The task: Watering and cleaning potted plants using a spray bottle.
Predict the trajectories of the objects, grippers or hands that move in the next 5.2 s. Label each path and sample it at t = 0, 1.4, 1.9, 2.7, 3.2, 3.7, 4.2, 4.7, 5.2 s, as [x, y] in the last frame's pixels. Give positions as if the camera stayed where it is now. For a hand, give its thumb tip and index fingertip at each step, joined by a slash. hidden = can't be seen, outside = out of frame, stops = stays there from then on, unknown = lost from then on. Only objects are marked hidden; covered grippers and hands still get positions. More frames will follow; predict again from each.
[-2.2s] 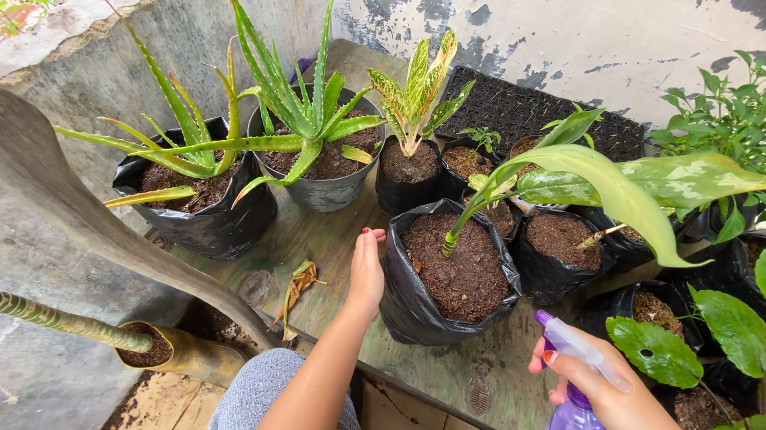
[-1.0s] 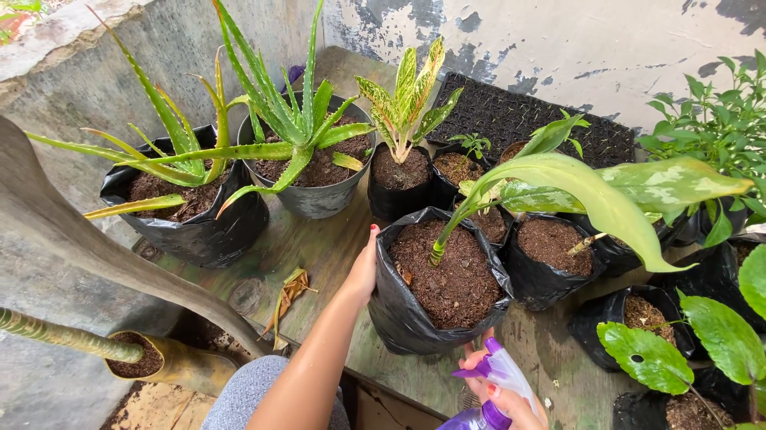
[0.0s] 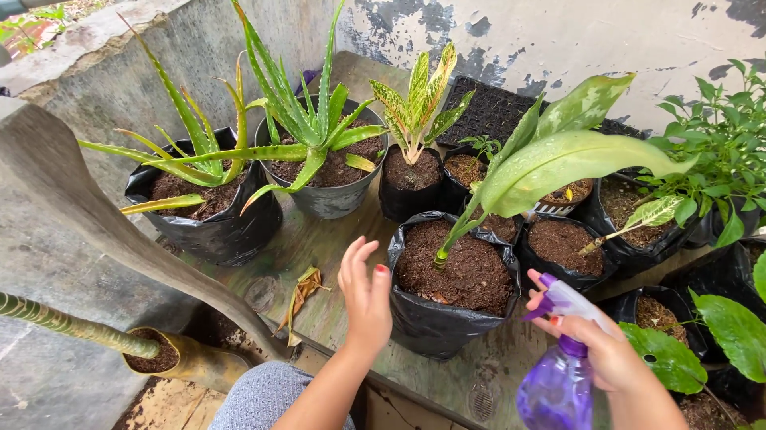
purple spray bottle: [565, 362] [590, 381] [583, 372] [658, 370] [668, 390] outside [713, 416] outside outside
left hand: [372, 266]/[368, 247] [359, 254]/[377, 254] [360, 253]/[378, 254] [362, 253]/[380, 254] [364, 253]/[380, 254] [367, 255]/[383, 255] [384, 258]/[393, 248] [387, 248]/[390, 231] [401, 193]/[412, 179]
right hand: [561, 317]/[541, 282] [536, 345]/[528, 356] [543, 329]/[524, 321] [659, 315]/[625, 258] [658, 355]/[627, 316] outside/[735, 320] [682, 354]/[637, 337] [731, 325]/[686, 312] [765, 328]/[703, 270]

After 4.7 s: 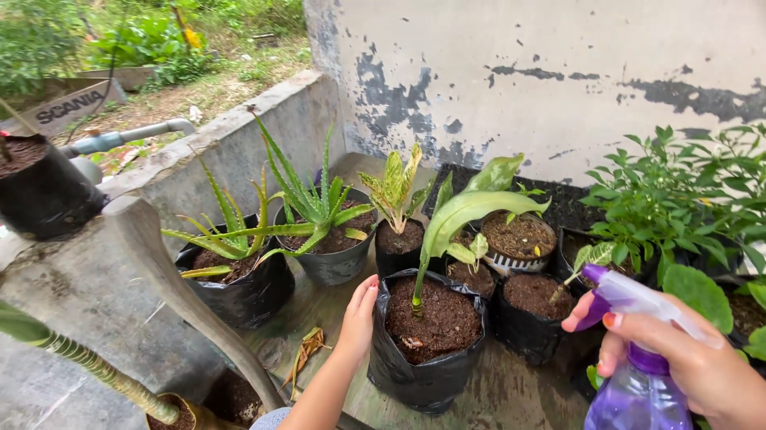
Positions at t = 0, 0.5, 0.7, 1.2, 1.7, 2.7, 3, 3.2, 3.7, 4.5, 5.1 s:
purple spray bottle: [642, 368] [643, 366] [626, 381] [626, 393] [619, 409] [477, 427] [480, 420] [488, 412] [500, 405] [497, 397] [504, 406]
left hand: [371, 288]/[375, 276] [371, 241]/[384, 231] [372, 219]/[394, 217] [375, 251]/[385, 252] [379, 299]/[381, 273] [393, 269]/[402, 284] [385, 271]/[402, 286] [381, 279]/[388, 291] [374, 334]/[378, 330] [381, 339]/[379, 335] [380, 348]/[376, 340]
right hand: [606, 321]/[583, 317] [620, 317]/[583, 280] [589, 342]/[574, 336] [580, 347]/[562, 347] [566, 368]/[561, 366] [477, 393]/[471, 375] [482, 380]/[477, 356] [496, 370]/[490, 343] [503, 357]/[486, 346] [511, 345]/[497, 336] [513, 367]/[495, 360]

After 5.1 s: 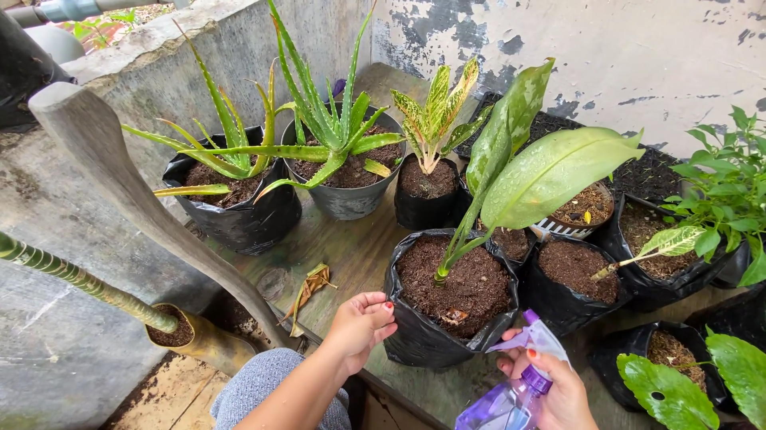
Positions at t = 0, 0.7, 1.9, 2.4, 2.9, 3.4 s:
purple spray bottle: [519, 388] [540, 394] [623, 418] [707, 428] [699, 421] [649, 418]
left hand: [390, 308]/[386, 297] [371, 292]/[400, 275] [384, 266]/[390, 245] [389, 259]/[392, 247] [384, 252]/[390, 244] [386, 253]/[393, 250]
right hand: [539, 351]/[515, 338] [530, 367]/[522, 342] [623, 393]/[609, 334] [700, 401]/[661, 341] [697, 398]/[663, 332] [610, 380]/[600, 369]

